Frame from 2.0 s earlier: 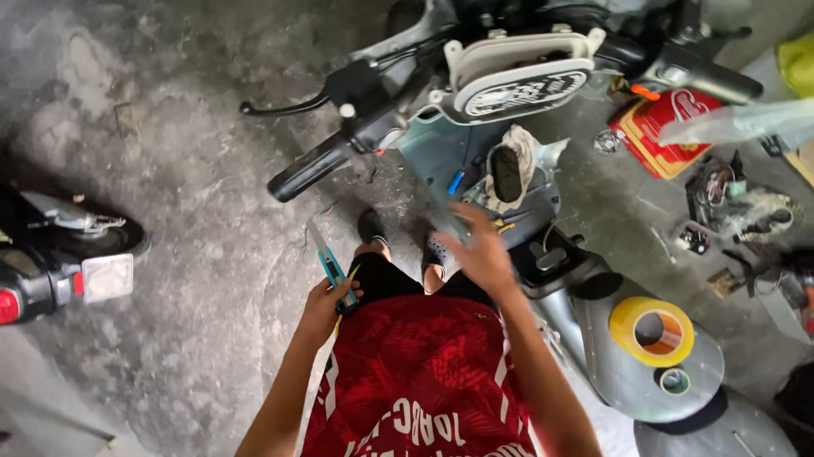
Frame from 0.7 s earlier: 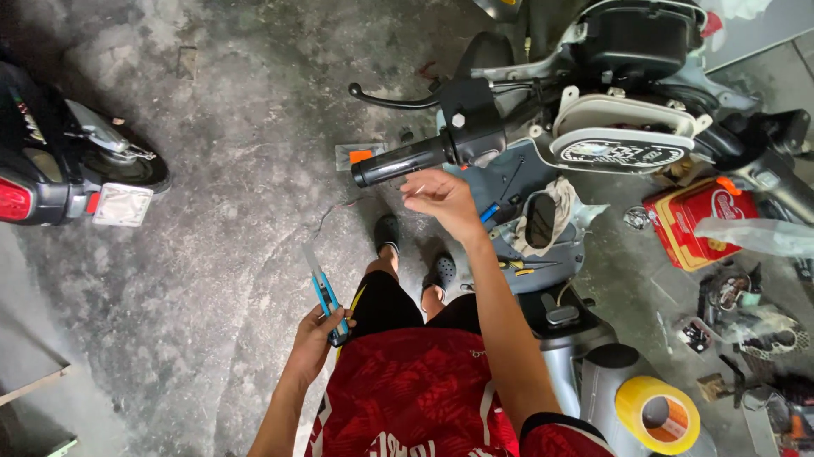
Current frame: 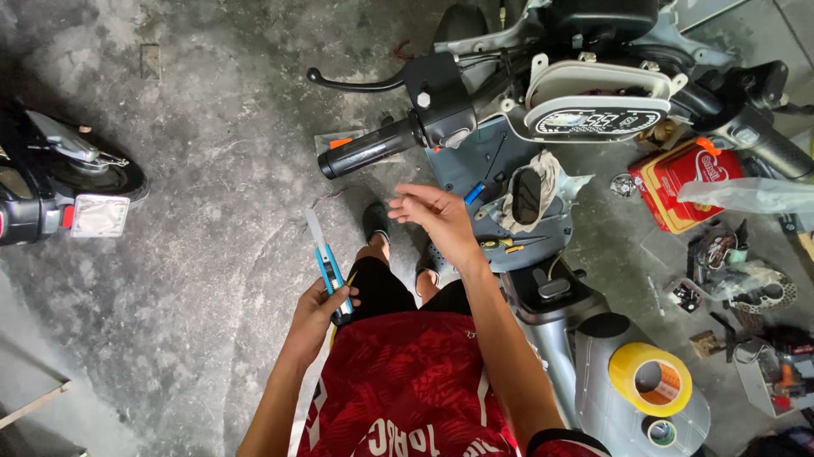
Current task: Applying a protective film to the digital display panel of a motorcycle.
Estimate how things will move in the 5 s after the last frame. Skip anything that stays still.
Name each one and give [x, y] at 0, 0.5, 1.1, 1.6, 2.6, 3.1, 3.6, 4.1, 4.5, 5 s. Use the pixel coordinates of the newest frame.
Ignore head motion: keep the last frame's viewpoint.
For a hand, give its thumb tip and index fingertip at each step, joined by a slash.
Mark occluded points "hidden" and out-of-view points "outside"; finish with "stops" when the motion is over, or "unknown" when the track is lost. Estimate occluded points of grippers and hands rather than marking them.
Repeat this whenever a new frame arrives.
blue utility knife: [328, 267] [346, 274] [371, 260] [372, 247] [384, 241] [389, 236] [400, 230] [383, 247] [389, 253] [404, 252]
strip of clear adhesive film: [380, 182] [380, 178] [385, 177] [396, 177] [395, 180] [396, 178] [396, 177] [378, 164] hidden hidden
left hand: [345, 287]/[349, 287] [354, 313]/[357, 303] [371, 286]/[355, 291] [370, 261]/[370, 241] [385, 251]/[387, 235] [390, 246]/[393, 229] [400, 241]/[404, 223] [383, 262]/[386, 248] [404, 268]/[404, 262] [419, 273]/[418, 268]
right hand: [408, 202]/[398, 189] [412, 203]/[403, 195] [417, 212]/[430, 203] [422, 213]/[444, 211] [424, 215]/[444, 211] [428, 216]/[448, 212] [430, 217]/[450, 214] [456, 220]/[457, 202] [470, 221]/[467, 213] [490, 212]/[490, 203]

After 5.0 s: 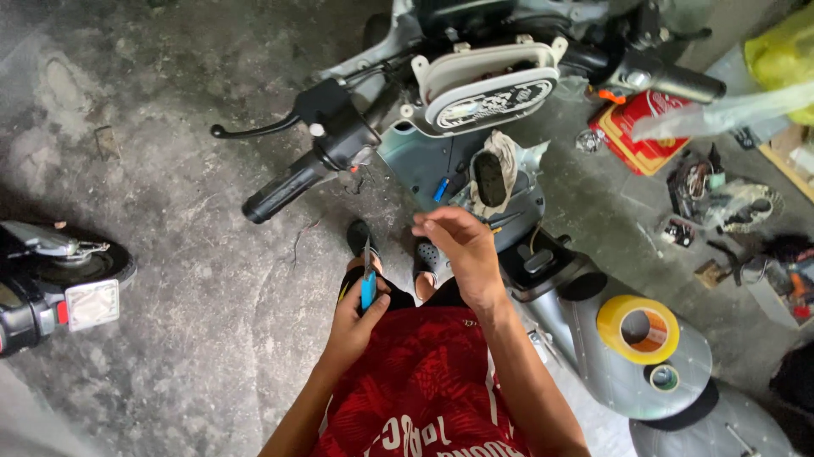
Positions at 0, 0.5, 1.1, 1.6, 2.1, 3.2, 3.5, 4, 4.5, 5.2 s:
blue utility knife: [368, 282] [384, 303] [305, 300] [276, 288] [359, 273] [384, 276] [389, 276] [442, 281] [495, 297] [407, 237]
left hand: [386, 299]/[385, 294] [393, 318]/[392, 303] [297, 320]/[308, 293] [253, 311]/[271, 275] [255, 233]/[268, 257] [271, 159]/[263, 146] [270, 161]/[268, 154] [249, 168]/[243, 166] [244, 132]/[245, 133] [354, 221]/[355, 226]
right hand: [429, 227]/[428, 218] [360, 169]/[354, 151] [345, 153]/[388, 114] [370, 215]/[387, 217] [349, 278]/[346, 268] [375, 279]/[372, 269] [380, 280]/[377, 268] [433, 288]/[425, 282] [489, 304]/[479, 298] [379, 223]/[390, 206]

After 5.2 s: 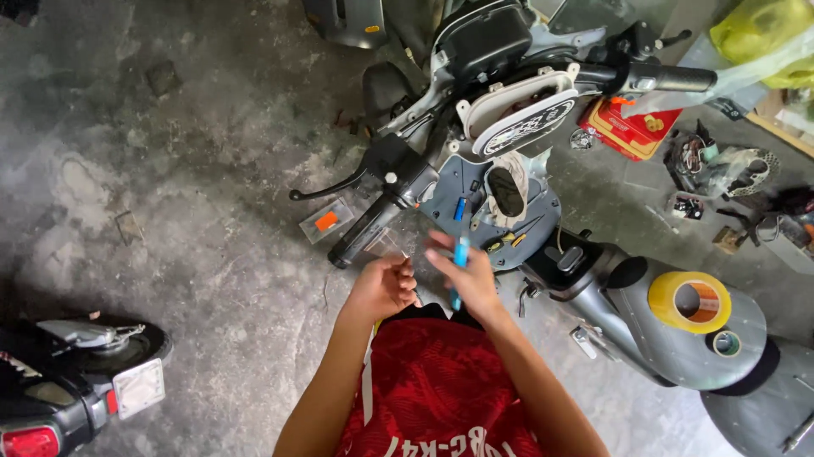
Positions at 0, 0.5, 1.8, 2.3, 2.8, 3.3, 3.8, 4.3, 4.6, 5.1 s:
blue utility knife: [459, 264] [450, 276] [456, 307] [658, 376] [717, 358] [720, 350] stops
strip of clear adhesive film: [390, 248] [390, 254] hidden hidden hidden [642, 291] [556, 269] [526, 248] [514, 240] [494, 273]
left hand: [400, 259]/[403, 264] [386, 270]/[404, 278] [325, 262]/[319, 262] unknown
right hand: [433, 257]/[436, 238] [414, 265]/[412, 266] [424, 303]/[417, 281] [644, 375]/[652, 377] [705, 354]/[718, 366] [681, 345]/[648, 344] [589, 216]/[513, 237] [527, 192]/[480, 162] [516, 194]/[484, 149] [505, 215]/[479, 205]

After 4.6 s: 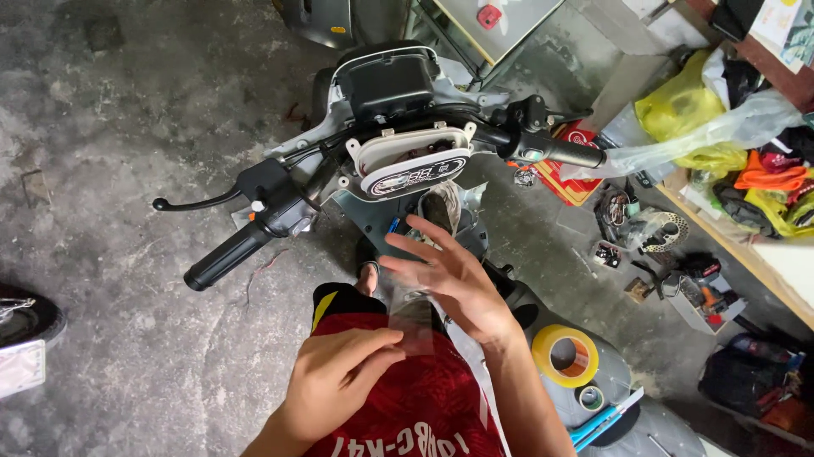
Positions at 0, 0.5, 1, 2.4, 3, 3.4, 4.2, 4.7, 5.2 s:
strip of clear adhesive film: [412, 325] [388, 354] [389, 358] [426, 248] [427, 234] [427, 231] [427, 275] [425, 252] [418, 162]
oval digital display panel in white housing: [412, 170] [412, 170] [412, 170] [412, 170] [432, 177] [433, 173] [430, 220] [431, 185] [431, 189]
left hand: [396, 354]/[394, 334] [375, 391]/[369, 380] [369, 426]/[365, 412] [388, 255]/[380, 225] [395, 205]/[385, 190] [397, 198]/[398, 197] [394, 244]/[391, 231] [391, 196]/[396, 201] [391, 197]/[396, 198]
right hand: [426, 278]/[410, 220] [416, 291]/[396, 273] [409, 304]/[400, 285] [443, 254]/[446, 197] [445, 272]/[453, 231] [445, 277]/[450, 244] [453, 311]/[452, 281] [445, 300]/[447, 276] [439, 136]/[442, 85]

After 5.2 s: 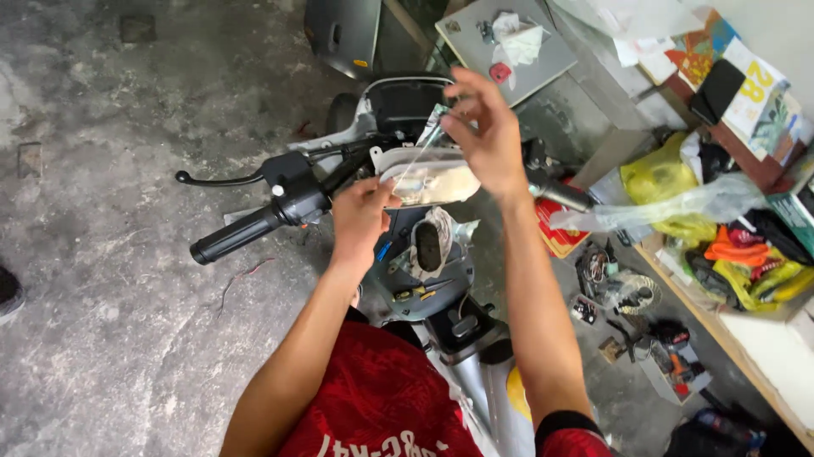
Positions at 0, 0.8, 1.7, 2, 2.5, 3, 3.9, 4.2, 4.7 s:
strip of clear adhesive film: [421, 150] [433, 245] [400, 205] [393, 209] [397, 209] [400, 206] stops
left hand: [391, 182]/[394, 186] [388, 231]/[378, 206] [391, 166]/[406, 146] [400, 164]/[418, 150] [401, 166]/[422, 143] [405, 166]/[426, 146] [410, 171]/[432, 150] stops
right hand: [444, 126]/[454, 77] [465, 260]/[480, 234] [411, 246]/[435, 241] [397, 251]/[418, 251] [396, 252]/[416, 254] [398, 248]/[415, 249] [394, 240]/[408, 238] stops

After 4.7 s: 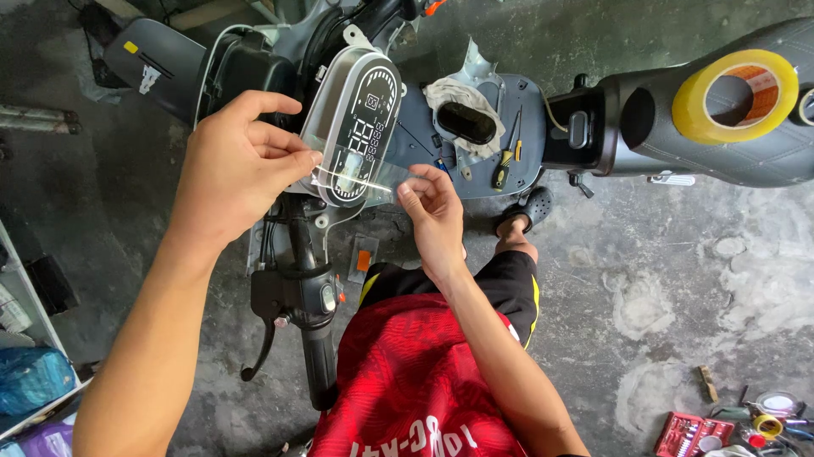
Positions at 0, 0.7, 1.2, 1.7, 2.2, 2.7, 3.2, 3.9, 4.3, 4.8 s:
strip of clear adhesive film: [359, 173] [357, 173] [357, 176] [358, 176] [357, 171] [361, 174] [365, 175] [357, 164] [351, 161] [337, 153]
oval digital display panel in white housing: [356, 129] [356, 129] [356, 129] [356, 129] [356, 129] [356, 129] [356, 128] [363, 123] [375, 131] [377, 124]
left hand: [315, 156]/[299, 110] [313, 156]/[297, 109] [326, 170]/[304, 118] [331, 176]/[303, 119] [290, 161]/[282, 142] [311, 154]/[310, 147] [339, 158]/[330, 159] [320, 129]/[322, 137] [318, 122]/[329, 127] [310, 145]/[308, 148]
right hand: [403, 188]/[410, 170] [402, 189]/[409, 170] [401, 188]/[407, 169] [402, 187]/[408, 167] [403, 183]/[409, 165] [403, 183]/[410, 166] [404, 183]/[409, 165] [413, 192]/[420, 169] [382, 127]/[347, 65] [387, 137]/[316, 88]

